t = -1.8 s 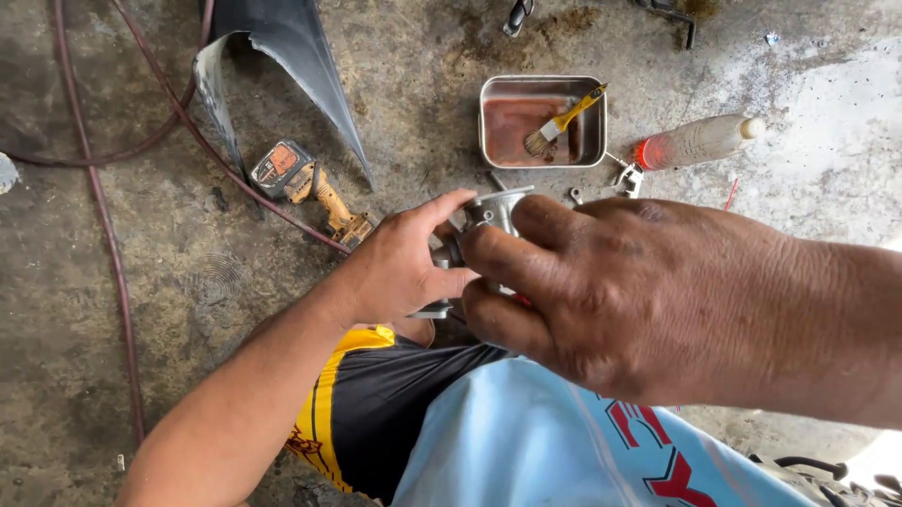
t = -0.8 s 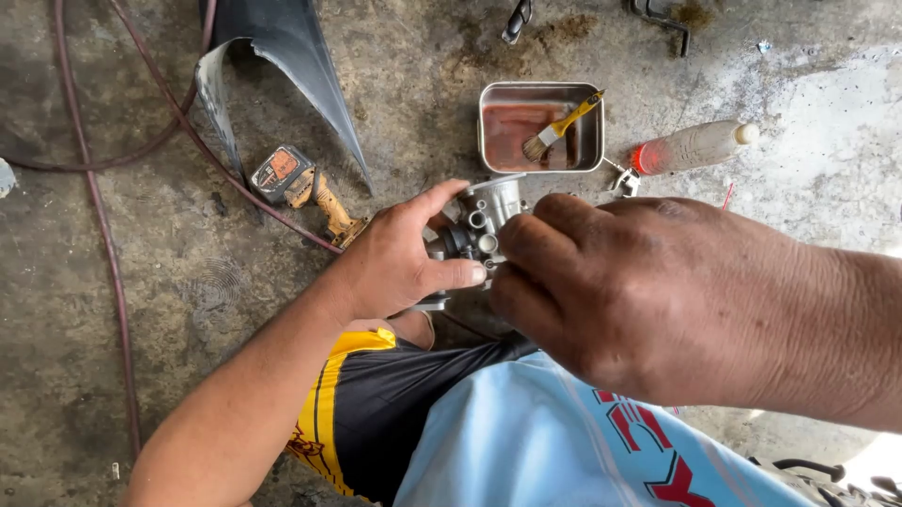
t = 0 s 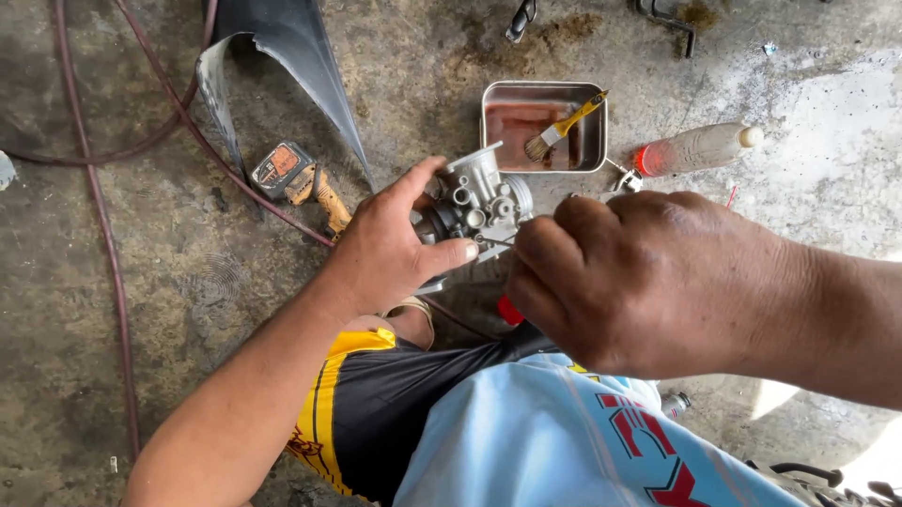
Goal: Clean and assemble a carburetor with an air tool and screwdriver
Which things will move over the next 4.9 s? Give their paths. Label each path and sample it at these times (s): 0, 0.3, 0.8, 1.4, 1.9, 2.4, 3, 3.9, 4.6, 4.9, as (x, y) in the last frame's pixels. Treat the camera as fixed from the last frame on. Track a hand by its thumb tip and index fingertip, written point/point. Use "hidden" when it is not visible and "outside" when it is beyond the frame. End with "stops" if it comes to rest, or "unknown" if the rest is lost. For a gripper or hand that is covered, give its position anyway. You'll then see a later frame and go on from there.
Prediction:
silver carburetor: (471, 208) (470, 206) (444, 157) (402, 129) (375, 109) (373, 113) (373, 107) (376, 103) (376, 103) (374, 115)
thin yellow-and-black screwdriver: (507, 245) (501, 239) (511, 212) (475, 195) (457, 182) (460, 192) (450, 182) (473, 205) (453, 188) (431, 181)
left hand: (467, 250)/(444, 157) (467, 246)/(443, 155) (447, 211)/(394, 110) (414, 186)/(349, 90) (392, 170)/(327, 66) (390, 175)/(328, 74) (388, 168)/(324, 67) (390, 164)/(331, 63) (389, 166)/(330, 67) (384, 176)/(331, 77)
right hand: (535, 251)/(569, 279) (541, 247)/(558, 271) (552, 221)/(563, 234) (506, 224)/(507, 215) (483, 205)/(474, 191) (468, 201)/(467, 198) (481, 206)/(464, 190) (460, 211)/(455, 193) (461, 194)/(444, 183) (468, 208)/(444, 189)

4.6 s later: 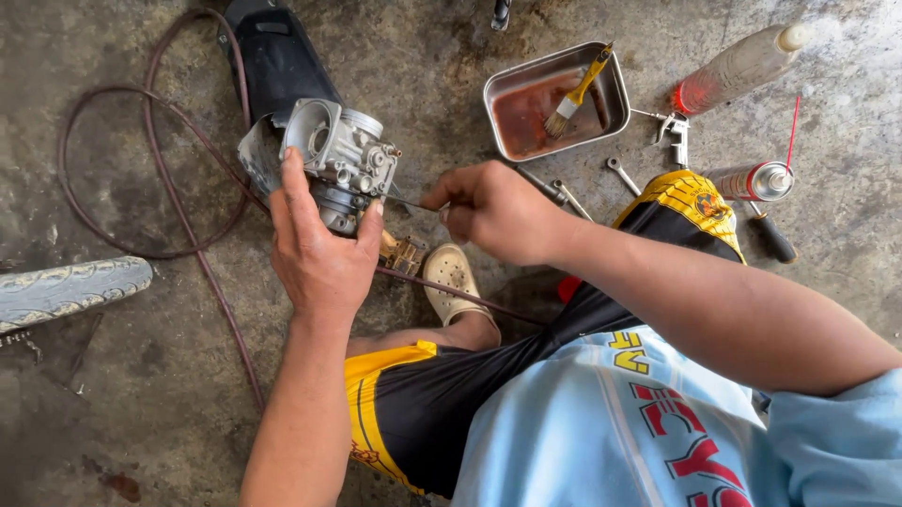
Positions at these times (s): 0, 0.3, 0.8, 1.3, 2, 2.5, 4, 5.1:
silver carburetor: (344, 159) (347, 169) (351, 167) (336, 164) (330, 148) (320, 155) (333, 152) (322, 152)
thin yellow-and-black screwdriver: (434, 210) (412, 209) (433, 213) (460, 225) (438, 211) (436, 206) (449, 216) (434, 202)
left hand: (377, 205)/(291, 147) (377, 215)/(296, 153) (380, 214)/(304, 153) (373, 203)/(276, 151) (376, 182)/(271, 145) (368, 188)/(259, 153) (373, 186)/(270, 142) (369, 185)/(264, 144)
right hand: (441, 214)/(426, 207) (451, 225)/(428, 212) (446, 218)/(430, 215) (457, 232)/(420, 210) (445, 218)/(420, 203) (437, 219)/(420, 199) (460, 229)/(420, 199) (446, 212)/(427, 202)

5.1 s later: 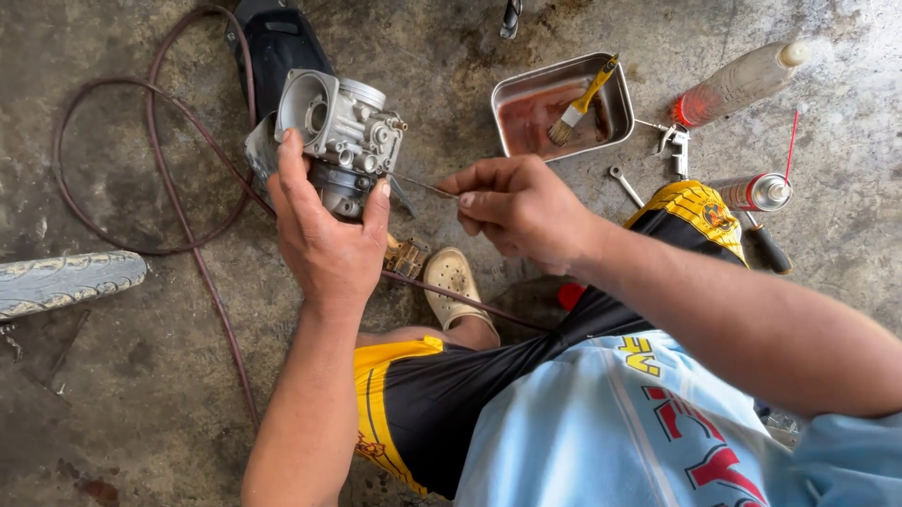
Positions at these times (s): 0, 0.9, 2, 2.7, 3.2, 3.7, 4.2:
silver carburetor: (344, 139) (356, 143) (352, 138) (350, 146) (388, 149) (398, 160) (408, 158)
thin yellow-and-black screwdriver: (451, 194) (427, 184) (472, 191) (463, 183) (433, 159) (388, 123) hidden
left hand: (386, 176)/(288, 128) (391, 181)/(299, 122) (390, 179)/(290, 123) (385, 183)/(288, 130) (412, 186)/(347, 143) (416, 181)/(364, 151) (426, 188)/(375, 149)
right hand: (463, 205)/(443, 195) (468, 209)/(443, 174) (474, 207)/(438, 183) (475, 200)/(439, 182) (396, 139)/(423, 110) (348, 166)/(352, 107) (356, 135)/(340, 102)

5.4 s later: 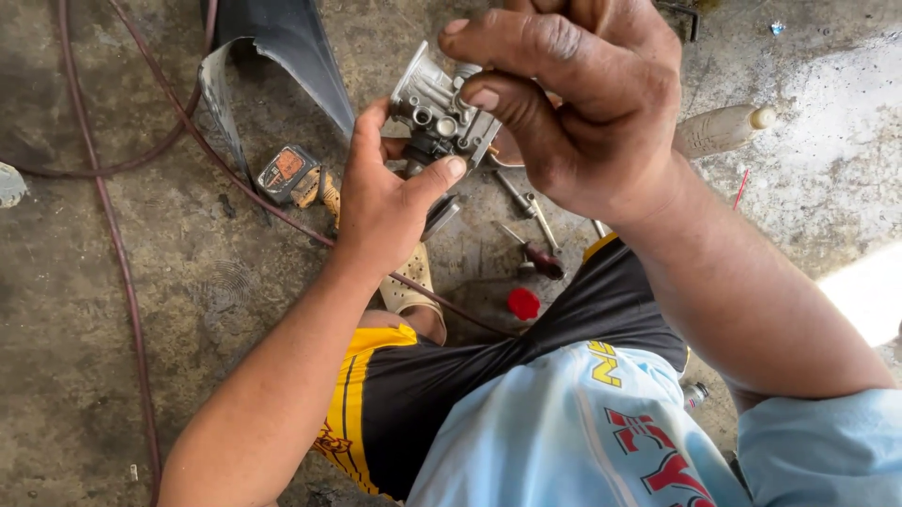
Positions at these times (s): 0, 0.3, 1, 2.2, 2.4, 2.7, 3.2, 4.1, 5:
thin yellow-and-black screwdriver: (472, 79) (484, 59) (494, 84) (457, 116) (463, 107) (537, 132) (531, 121) (508, 107) (487, 128)
right hand: (470, 81)/(456, 34) (483, 82)/(453, 24) (467, 102)/(469, 34) (491, 104)/(455, 50) (497, 101)/(463, 39) (476, 129)/(470, 63) (486, 113)/(482, 73) (492, 106)/(483, 41) (492, 114)/(470, 70)

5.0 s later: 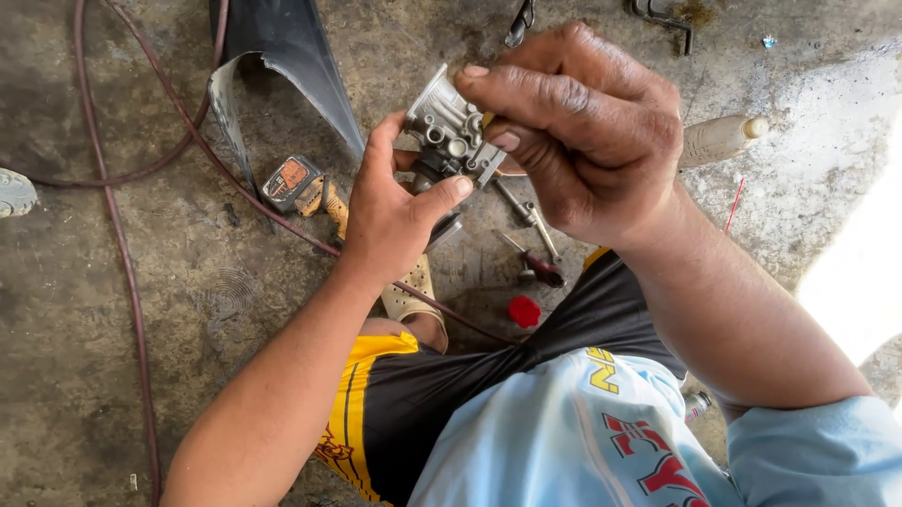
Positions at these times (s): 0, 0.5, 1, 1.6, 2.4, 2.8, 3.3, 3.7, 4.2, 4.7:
silver carburetor: (451, 138) (451, 139) (442, 118) (504, 61) (489, 93) (521, 92) (540, 91) (490, 63) (497, 75) (508, 86)
thin yellow-and-black screwdriver: (488, 118) (500, 113) (515, 267) (518, 297) stops
spray can with red straw: hidden hidden (697, 244) (697, 244) (697, 244) (697, 244) (735, 237) (604, 174) (586, 187) (599, 190)
left hand: (462, 181)/(410, 112) (463, 181)/(409, 111) (437, 146)/(404, 104) (485, 64)/(486, 62) (483, 127)/(467, 83) (515, 114)/(506, 80) (528, 128)/(522, 71) (487, 89)/(472, 40) (491, 102)/(480, 62) (497, 112)/(490, 73)

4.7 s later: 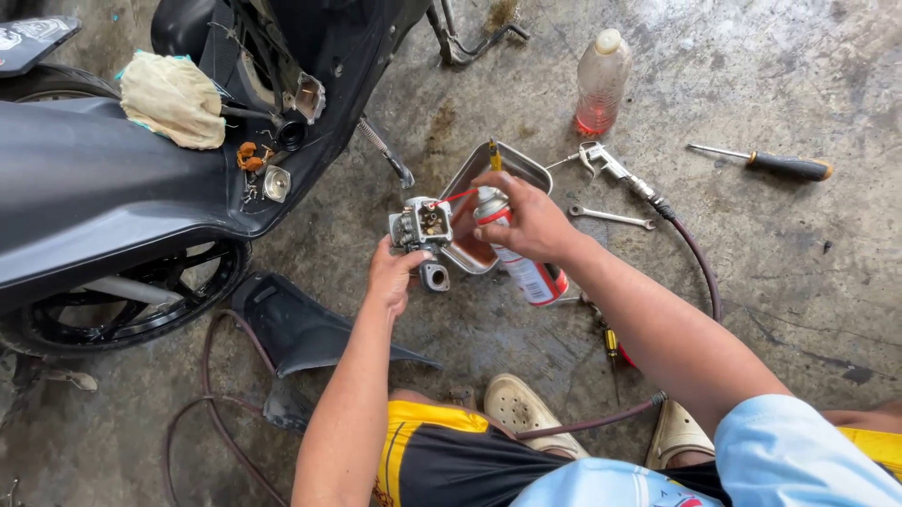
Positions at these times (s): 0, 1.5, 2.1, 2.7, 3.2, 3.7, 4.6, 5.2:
silver carburetor: (421, 230) (422, 231) (403, 228) (403, 228) (398, 226) (396, 228) (409, 225) (414, 227)
spray can with red straw: (521, 251) (532, 253) (505, 254) (501, 253) (486, 254) (499, 259) (475, 256) (462, 268)
left hand: (429, 253)/(404, 234) (435, 254)/(405, 235) (412, 256)/(371, 223) (419, 247)/(375, 231) (414, 243)/(375, 236) (410, 242)/(361, 233) (411, 252)/(368, 212) (419, 259)/(389, 223)
right hand: (474, 234)/(473, 179) (493, 230)/(493, 178) (468, 256)/(451, 202) (467, 258)/(451, 204) (464, 265)/(449, 217) (469, 261)/(452, 207) (459, 267)/(432, 213) (458, 283)/(427, 236)

